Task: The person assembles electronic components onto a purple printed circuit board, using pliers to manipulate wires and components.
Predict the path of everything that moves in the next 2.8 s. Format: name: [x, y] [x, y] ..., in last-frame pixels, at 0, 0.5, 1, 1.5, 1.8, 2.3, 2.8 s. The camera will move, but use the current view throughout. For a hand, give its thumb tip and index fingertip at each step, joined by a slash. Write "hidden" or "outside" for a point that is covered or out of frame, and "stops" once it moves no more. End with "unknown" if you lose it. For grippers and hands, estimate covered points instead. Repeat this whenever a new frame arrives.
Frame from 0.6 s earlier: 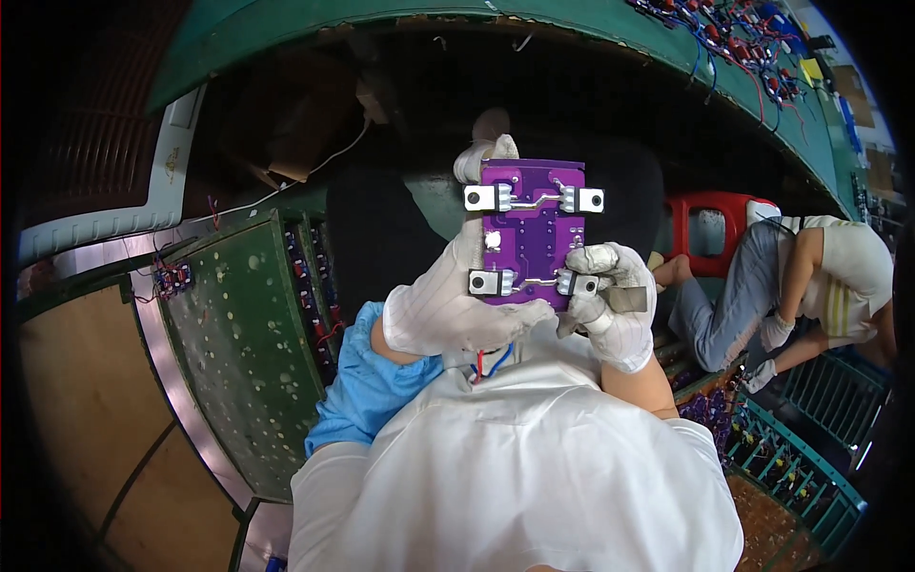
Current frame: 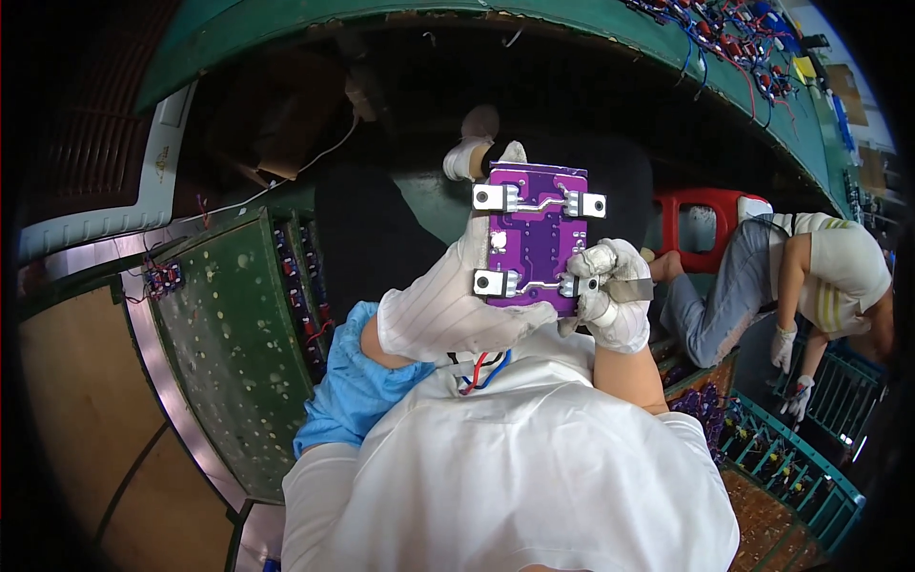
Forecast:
purple circuit board with wires: [538, 237] [515, 251] [509, 250] [503, 244] [491, 224] [482, 226] [475, 228]
flat metal blade: [629, 290] [607, 322] [588, 319] [582, 310] [592, 239] [580, 227] [573, 226]
left hand: [538, 315]/[557, 300] [522, 321]/[533, 218] [513, 319]/[546, 210] [428, 190]/[514, 162] [448, 224]/[467, 163] [449, 229]/[455, 170] [438, 233]/[458, 163]
right hand: [577, 302]/[569, 264] [550, 336]/[558, 272] [541, 322]/[549, 258] [538, 311]/[545, 251] [556, 241]/[534, 218] [551, 243]/[525, 218] [545, 238]/[519, 216]

